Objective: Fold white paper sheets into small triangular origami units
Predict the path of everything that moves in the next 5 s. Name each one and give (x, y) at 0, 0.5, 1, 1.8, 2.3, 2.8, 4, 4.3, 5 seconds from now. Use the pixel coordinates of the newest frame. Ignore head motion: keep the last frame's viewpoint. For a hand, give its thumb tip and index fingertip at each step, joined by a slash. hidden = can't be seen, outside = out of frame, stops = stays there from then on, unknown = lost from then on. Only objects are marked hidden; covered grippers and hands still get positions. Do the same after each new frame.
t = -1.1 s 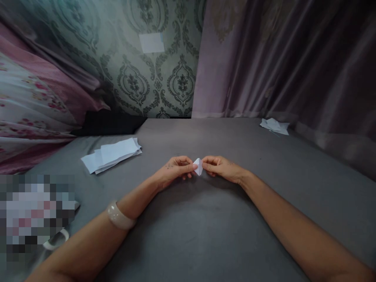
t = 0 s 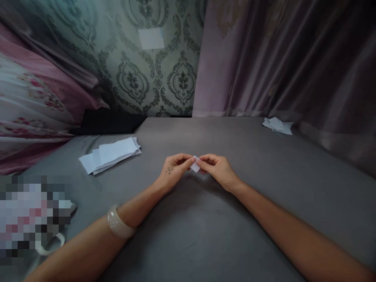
left hand: (196, 159)/(197, 162) (197, 158)/(194, 163) (196, 156)/(194, 166) (194, 158)/(194, 168) (196, 163)/(196, 164) (198, 166)/(198, 164) (194, 166)/(195, 163) (188, 167)/(191, 164) (192, 177)/(195, 173)
right hand: (196, 162)/(196, 163) (193, 163)/(194, 172) (190, 169)/(192, 177) (193, 167)/(190, 171) (198, 164)/(196, 164) (198, 165)/(195, 166) (201, 162)/(198, 163) (203, 164)/(202, 165) (205, 172)/(201, 173)

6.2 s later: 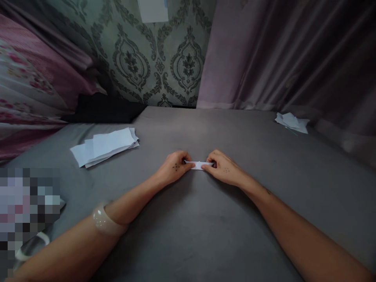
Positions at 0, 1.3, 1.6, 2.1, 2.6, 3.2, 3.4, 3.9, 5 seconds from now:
small folded white paper boat: (199, 165) (195, 160) (191, 163) (191, 162) (195, 160) (193, 165) (190, 164) (199, 162) (198, 169)
left hand: (194, 164)/(191, 165) (197, 153)/(194, 167) (192, 149)/(189, 163) (192, 148)/(188, 162) (184, 142)/(188, 164) (194, 151)/(189, 168) (189, 147)/(187, 163) (201, 158)/(196, 152) (200, 165)/(202, 169)
right hand: (204, 166)/(207, 166) (193, 167)/(192, 174) (190, 170)/(187, 178) (189, 171)/(188, 179) (194, 170)/(194, 178) (190, 174)/(191, 186) (187, 174)/(185, 182) (200, 173)/(199, 181) (200, 166)/(200, 176)

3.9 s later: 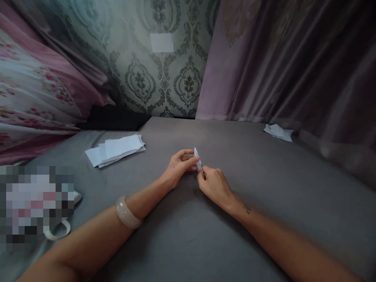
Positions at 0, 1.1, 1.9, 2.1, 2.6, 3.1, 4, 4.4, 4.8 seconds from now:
small folded white paper boat: (199, 162) (198, 168) (196, 171) (197, 170) (197, 171) (198, 172) (197, 167) (192, 160) (196, 162)
left hand: (200, 158)/(196, 153) (199, 165)/(201, 169) (193, 170)/(193, 173) (193, 171)/(193, 172) (194, 172)/(197, 171) (195, 170)/(196, 171) (193, 166)/(196, 162) (188, 159)/(190, 156) (192, 162)/(196, 157)
right hand: (199, 172)/(199, 179) (200, 165)/(199, 174) (198, 174)/(199, 179) (199, 175)/(200, 177) (200, 174)/(200, 175) (199, 163)/(195, 162) (199, 160)/(198, 153) (197, 167)/(194, 165) (200, 163)/(197, 166)

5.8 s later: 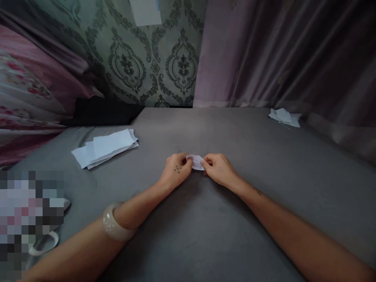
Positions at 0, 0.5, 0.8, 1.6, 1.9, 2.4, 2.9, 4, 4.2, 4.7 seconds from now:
small folded white paper boat: (196, 162) (198, 164) (198, 162) (212, 143) (250, 125) (255, 125) stops
left hand: (191, 158)/(193, 165) (193, 158)/(194, 165) (192, 158)/(192, 165) (187, 140)/(186, 146) (189, 144)/(189, 150) (189, 144)/(189, 150) (188, 145)/(189, 150) (125, 137)/(122, 137) (131, 132)/(119, 135) (125, 135)/(123, 135)
right hand: (203, 162)/(201, 166) (204, 164)/(201, 165) (203, 158)/(204, 153) (218, 152)/(214, 153) (251, 132)/(248, 134) (259, 132)/(256, 133) (252, 143)/(251, 139) (204, 166)/(202, 158) stops

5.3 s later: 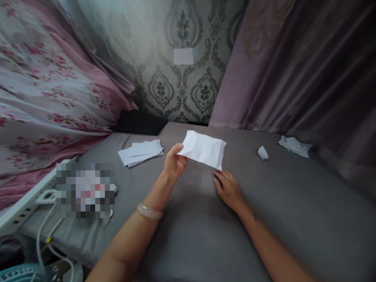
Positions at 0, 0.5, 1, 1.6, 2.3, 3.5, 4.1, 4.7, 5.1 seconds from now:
white rectangular paper sheet: (203, 149) (212, 166) (215, 162) (213, 164) (212, 174) stops
left hand: (184, 146)/(183, 147) (197, 161)/(193, 162) (195, 156)/(197, 158) (205, 167)/(205, 165) (198, 179)/(207, 178) (204, 174)/(198, 177) (215, 189)/(211, 174) (200, 173)/(204, 170) (199, 173)/(202, 169)
right hand: (216, 179)/(212, 173) (232, 166)/(227, 168) (227, 170)/(229, 169) (224, 174)/(226, 165) (224, 187)/(214, 178) (221, 178)/(224, 184) (220, 184)/(210, 172) (219, 172)/(215, 168) (219, 177)/(221, 176)

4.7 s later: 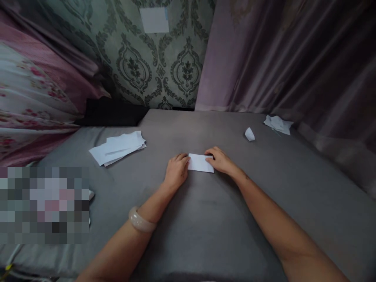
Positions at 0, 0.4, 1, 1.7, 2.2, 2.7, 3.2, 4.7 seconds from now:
white rectangular paper sheet: (200, 163) (200, 164) (207, 164) (204, 166) (204, 170) (205, 167) stops
left hand: (187, 163)/(192, 159) (187, 163)/(190, 158) (194, 173)/(205, 165) (196, 174)/(204, 169) (197, 175)/(205, 169) (198, 173)/(203, 170) (198, 170)/(198, 170) (198, 165)/(195, 164)
right hand: (207, 159)/(204, 154) (208, 163)/(210, 162) (214, 169)/(214, 172) (207, 171)/(203, 159) (200, 165)/(193, 159) (206, 183)/(204, 165) (212, 171)/(209, 172) (210, 163)/(213, 168)

